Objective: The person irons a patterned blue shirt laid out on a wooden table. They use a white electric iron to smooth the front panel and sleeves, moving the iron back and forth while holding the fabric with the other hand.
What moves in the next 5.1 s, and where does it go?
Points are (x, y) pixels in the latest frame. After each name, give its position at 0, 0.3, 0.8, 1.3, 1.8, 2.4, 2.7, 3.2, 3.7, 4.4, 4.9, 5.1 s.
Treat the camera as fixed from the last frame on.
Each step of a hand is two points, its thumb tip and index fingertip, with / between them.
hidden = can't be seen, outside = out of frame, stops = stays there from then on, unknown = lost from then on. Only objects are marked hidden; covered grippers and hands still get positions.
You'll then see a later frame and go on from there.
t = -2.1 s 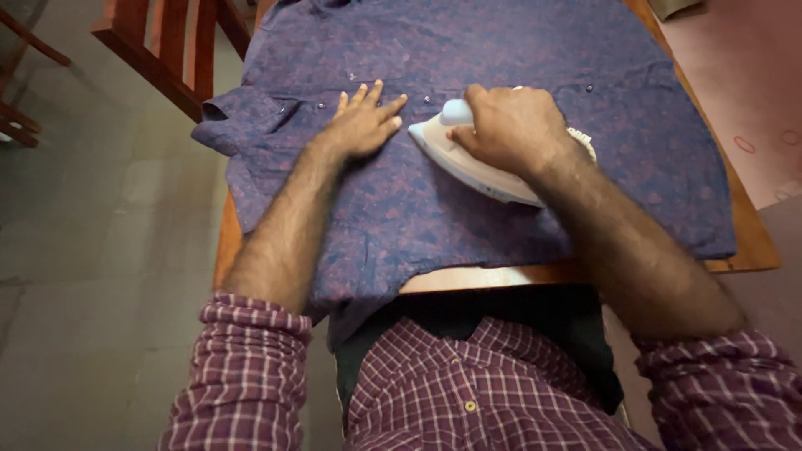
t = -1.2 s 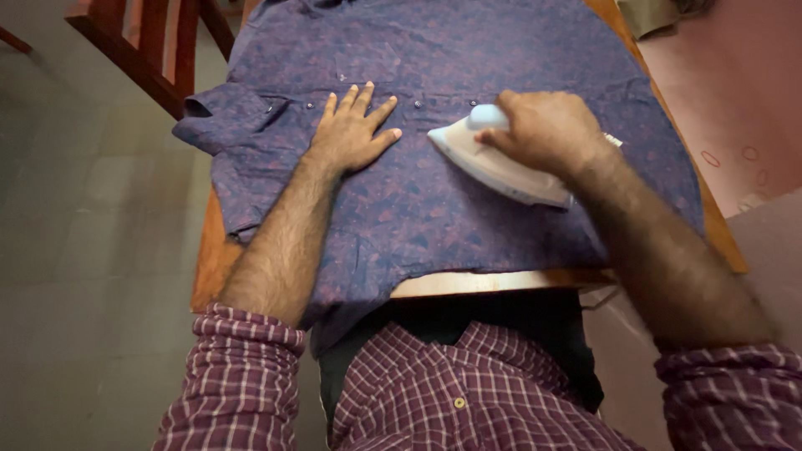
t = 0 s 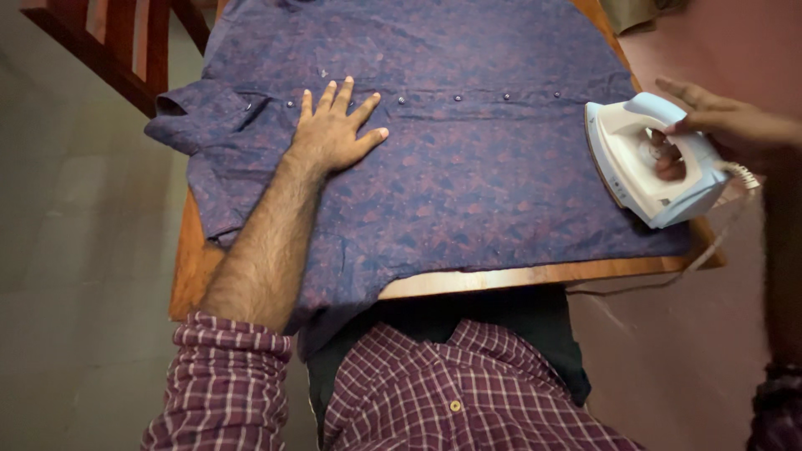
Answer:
white and light blue electric iron: (652, 160) (634, 156) (436, 186) (526, 187) (654, 182) (463, 161) (463, 157) (516, 155) (576, 150) (637, 149) (632, 147) (596, 146)
right hand: (670, 128)/(661, 85) (646, 116)/(630, 88) (440, 142)/(420, 115) (540, 148)/(521, 123) (689, 143)/(670, 118) (478, 119)/(461, 91) (465, 115)/(450, 91) (526, 111)/(510, 88) (593, 108)/(579, 88) (673, 102)/(662, 84) (660, 104)/(659, 79) (621, 107)/(621, 82)

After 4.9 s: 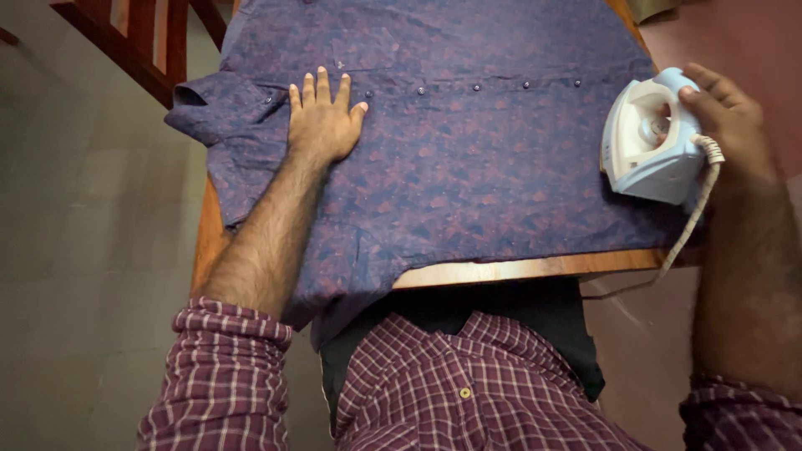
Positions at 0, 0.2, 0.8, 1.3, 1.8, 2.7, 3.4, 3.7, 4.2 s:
white and light blue electric iron: (652, 138) (614, 136) (420, 182) (533, 156) (656, 145) (482, 167) (454, 177) (571, 154) (672, 152)
right hand: (683, 93)/(682, 67) (641, 96)/(641, 70) (411, 145)/(400, 109) (545, 119)/(534, 93) (682, 103)/(672, 79) (500, 126)/(482, 104) (459, 140)/(444, 120) (596, 116)/(581, 101) (717, 113)/(700, 101)

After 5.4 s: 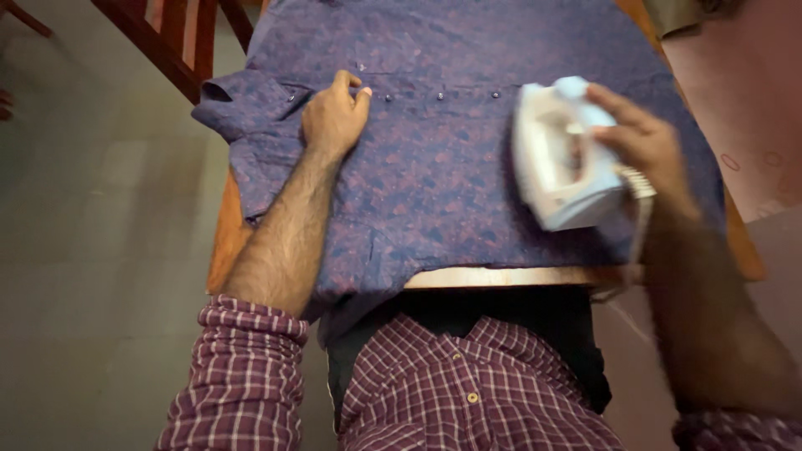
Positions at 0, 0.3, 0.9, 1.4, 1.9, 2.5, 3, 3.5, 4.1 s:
white and light blue electric iron: (566, 155) (446, 183) (544, 183) (662, 180) (680, 178) (475, 180) (516, 165) (664, 152) (669, 143)
right hand: (601, 132)/(592, 91) (458, 159)/(443, 120) (562, 162)/(548, 125) (699, 159)/(683, 130) (718, 158)/(706, 131) (498, 155)/(479, 119) (531, 139)/(519, 105) (697, 124)/(690, 94) (717, 120)/(711, 91)

